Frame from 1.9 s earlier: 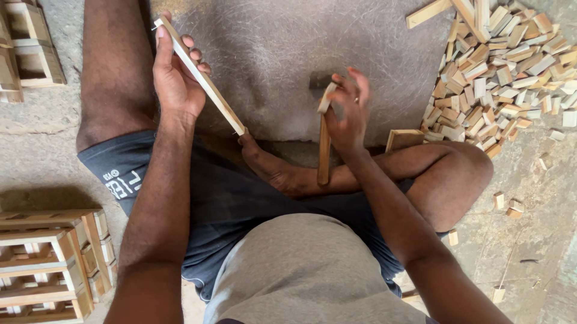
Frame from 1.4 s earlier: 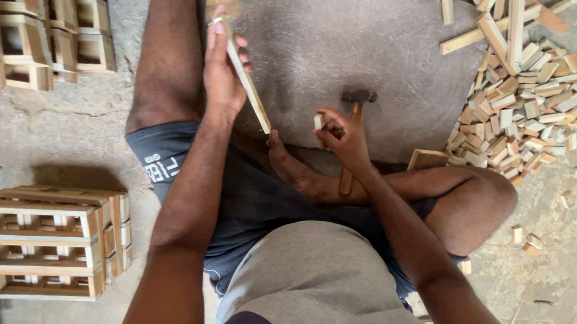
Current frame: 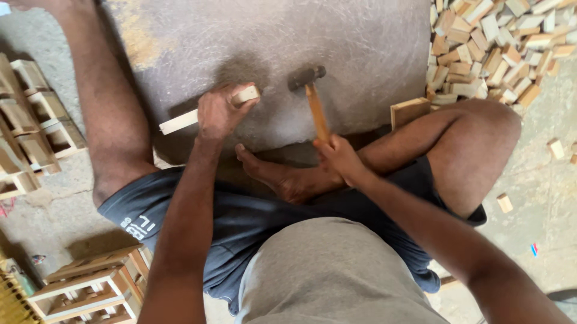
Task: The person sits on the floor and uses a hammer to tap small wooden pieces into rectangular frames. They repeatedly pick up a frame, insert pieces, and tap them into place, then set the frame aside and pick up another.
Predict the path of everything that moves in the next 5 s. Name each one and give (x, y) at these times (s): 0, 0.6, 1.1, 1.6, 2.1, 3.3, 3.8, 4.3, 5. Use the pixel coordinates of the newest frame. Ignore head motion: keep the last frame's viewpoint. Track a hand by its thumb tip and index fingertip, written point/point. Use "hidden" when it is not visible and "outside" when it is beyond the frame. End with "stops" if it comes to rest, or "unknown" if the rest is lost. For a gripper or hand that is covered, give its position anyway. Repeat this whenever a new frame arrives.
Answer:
wooden-handled hammer: (317, 112) (290, 110) (306, 97) (326, 144) stops
long pale wooden slat: (209, 110) (210, 114) (191, 112) (225, 93) (231, 99) (232, 112) (190, 94) (197, 95) (206, 95)
small wooden block: hidden hidden (218, 70) (179, 80) (185, 91) (181, 107) (248, 127) hidden hidden
small wooden block: hidden hidden hidden hidden hidden (394, 36) (331, 85) (260, 74) hidden
left hand: (255, 101)/(248, 85) (260, 100)/(248, 85) (211, 91)/(198, 83) (185, 90)/(172, 92) (192, 97)/(180, 99) (258, 113)/(256, 89) (148, 63)/(151, 46) (251, 81)/(240, 58) (256, 87)/(250, 70)
right hand: (310, 134)/(322, 129) (312, 134)/(316, 114) (315, 138)/(322, 133) (469, 57)/(476, 41) (493, 24)/(512, 13) (409, 38)/(393, 30) (325, 93)/(325, 75) (256, 86)/(256, 70) (267, 90)/(271, 64)

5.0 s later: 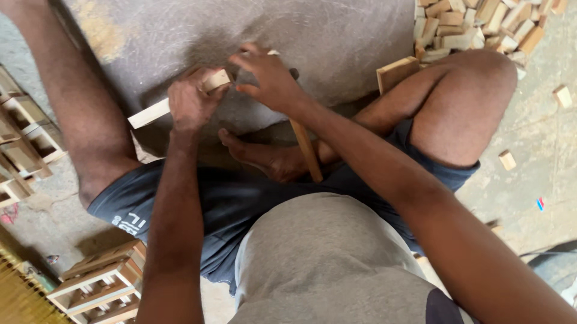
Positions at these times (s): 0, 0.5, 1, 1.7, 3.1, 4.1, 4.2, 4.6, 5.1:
wooden-handled hammer: (300, 131) (276, 84) (300, 110) (301, 150) (301, 150) (308, 89) (322, 95) (293, 75) (312, 65)
long pale wooden slat: (179, 100) (178, 94) (181, 94) (219, 82) (223, 84) hidden hidden hidden hidden
long light-brown wooden slat: hidden hidden hidden hidden (179, 82) (189, 92) (189, 90) (184, 94) (178, 82)
left hand: (229, 85)/(220, 69) (230, 84)/(220, 69) (232, 85)/(221, 70) (174, 107)/(158, 96) (231, 62)/(221, 40) (243, 82)/(234, 66) (242, 81)/(232, 68) (244, 81)/(233, 55) (217, 66)/(214, 44)
right hand: (241, 88)/(241, 60) (283, 123)/(290, 101) (277, 114)/(277, 98) (339, 98)/(343, 75) (301, 128)/(301, 106) (305, 121)/(315, 93) (302, 123)/(311, 93) (299, 102)/(301, 84) (305, 99)/(309, 90)

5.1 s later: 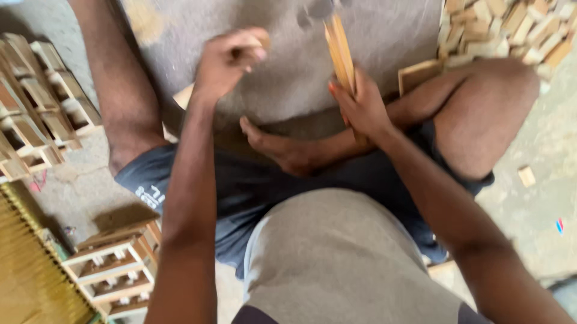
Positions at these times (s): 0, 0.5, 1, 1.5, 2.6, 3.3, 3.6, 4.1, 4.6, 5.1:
wooden-handled hammer: (341, 59) (338, 73) (346, 72) (357, 55) (330, 101) (354, 147) stops
long pale wooden slat: hidden (225, 76) (224, 75) (221, 77) (224, 78) (106, 212) (99, 285) (129, 314) stops
long light-brown wooden slat: (216, 72) hidden hidden hidden hidden hidden (94, 298) (111, 320) stops
left hand: (252, 59)/(251, 39) (232, 78)/(217, 49) (269, 70)/(265, 53) (272, 67)/(266, 53) (274, 68)/(278, 56) (106, 224)/(100, 218) (97, 293)/(87, 298) (118, 263)/(96, 272) (232, 128)/(223, 102) (265, 145)/(257, 120)
right hand: (332, 93)/(337, 85) (320, 84)/(329, 91) (317, 97)/(320, 98) (335, 92)/(346, 73) (326, 115)/(334, 97) (267, 208)/(258, 199) (292, 143)/(284, 125) (297, 146)/(296, 137) (323, 123)/(329, 119) outside

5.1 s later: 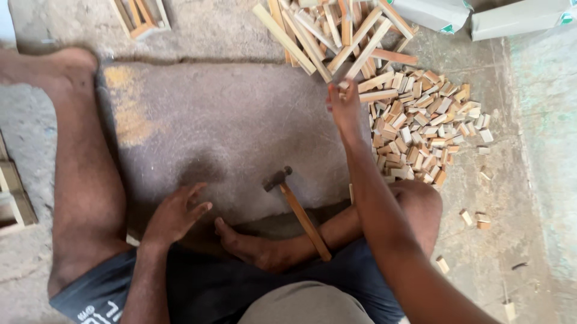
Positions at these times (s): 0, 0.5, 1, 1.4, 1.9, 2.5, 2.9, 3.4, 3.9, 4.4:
long tan wooden slat: hidden (369, 65) (257, 206) (186, 180) (179, 168) (183, 165) (163, 170) (159, 169) (171, 174) (176, 172)
small wooden block: hidden hidden hidden hidden hidden (351, 126) (237, 175) (212, 160) (216, 163) hidden
left hand: (210, 204)/(203, 183) (207, 198)/(201, 178) (257, 205)/(249, 172) (181, 168)/(186, 157) (170, 149)/(178, 142) (172, 141)/(178, 129) (143, 144)/(142, 128) (204, 156)/(196, 137) (215, 171)/(211, 153) (216, 167)/(214, 151)
right hand: (331, 85)/(345, 77) (367, 86)/(359, 84) (285, 180)/(279, 167) (386, 114)/(386, 124) (379, 130)/(378, 115) (354, 128)/(349, 125) (239, 180)/(235, 171) (215, 169)/(214, 156) (217, 169)/(215, 157) (219, 171)/(220, 150)

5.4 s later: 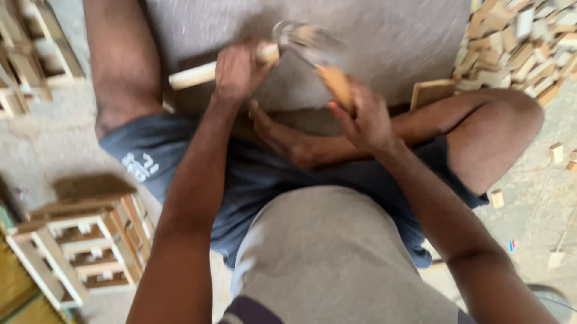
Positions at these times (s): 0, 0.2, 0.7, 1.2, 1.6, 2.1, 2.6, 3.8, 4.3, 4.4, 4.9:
wooden-handled hammer: (325, 72) (312, 83) (343, 141) (339, 147) (339, 147) (339, 147) (339, 147) (339, 147) (338, 88) (373, 93) (351, 116)
long tan wooden slat: (224, 68) (224, 74) (258, 54) (252, 66) (254, 70) (266, 74) (203, 50) (242, 63) (233, 66) stops
small wooden block: hidden hidden (198, 24) (201, 52) (203, 55) (207, 66) hidden hidden hidden hidden hidden
small wooden block: hidden hidden hidden hidden (551, 24) (416, 64) (281, 68) hidden hidden hidden hidden
left hand: (277, 68)/(269, 51) (275, 70)/(267, 52) (196, 42)/(189, 53) (207, 61)/(194, 69) (208, 64)/(192, 68) (270, 75)/(259, 45) (235, 33)/(230, 0) (280, 69)/(279, 50) (281, 72)/(276, 48) (279, 73)/(276, 32) (279, 74)/(271, 19)
right hand: (329, 107)/(339, 86) (322, 105)/(326, 90) (348, 139)/(354, 121) (524, 37)/(552, 26) (563, 16)/(546, 21) (409, 72)/(418, 64) (286, 76)/(284, 55) (278, 86)/(282, 60) (334, 122)/(341, 101) (339, 121)/(341, 108) (323, 111)/(326, 94)

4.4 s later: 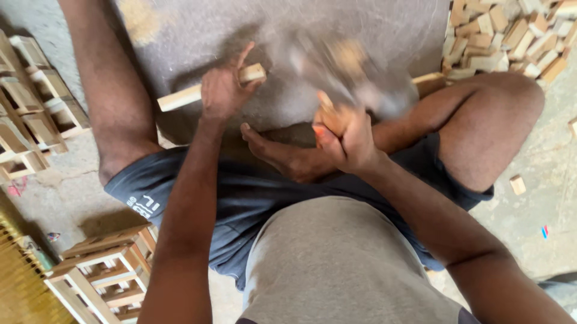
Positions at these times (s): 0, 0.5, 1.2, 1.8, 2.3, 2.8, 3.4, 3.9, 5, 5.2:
wooden-handled hammer: (341, 90) (328, 116) (349, 131) (349, 131) (349, 131) (349, 131) (349, 131) (328, 121) (307, 60) (329, 69)
long tan wooden slat: (211, 88) (207, 89) (235, 65) (220, 79) (220, 79) (220, 79) hidden hidden hidden hidden
small wooden block: hidden hidden (181, 83) (174, 92) (174, 92) (174, 92) hidden hidden hidden hidden
long whitish wooden slat: hidden hidden hidden outside (237, 57) (248, 102) (217, 74) (216, 74) (218, 73) (202, 68)
left hand: (260, 82)/(247, 43) (260, 82)/(239, 31) (196, 88)/(184, 73) (193, 69)/(172, 49) (223, 63)/(224, 40) (295, 95)/(297, 72) (267, 70)/(263, 48) (266, 70)/(260, 51) (271, 79)/(260, 26) (203, 39)/(203, 15)
right hand: (314, 123)/(316, 110) (303, 114)/(302, 97) (382, 38)/(392, 24) outside (283, 103)/(284, 92) (317, 113)/(316, 97) (312, 114)/(314, 95) (308, 128)/(321, 111) (312, 89)/(320, 75) (322, 99)/(329, 94)

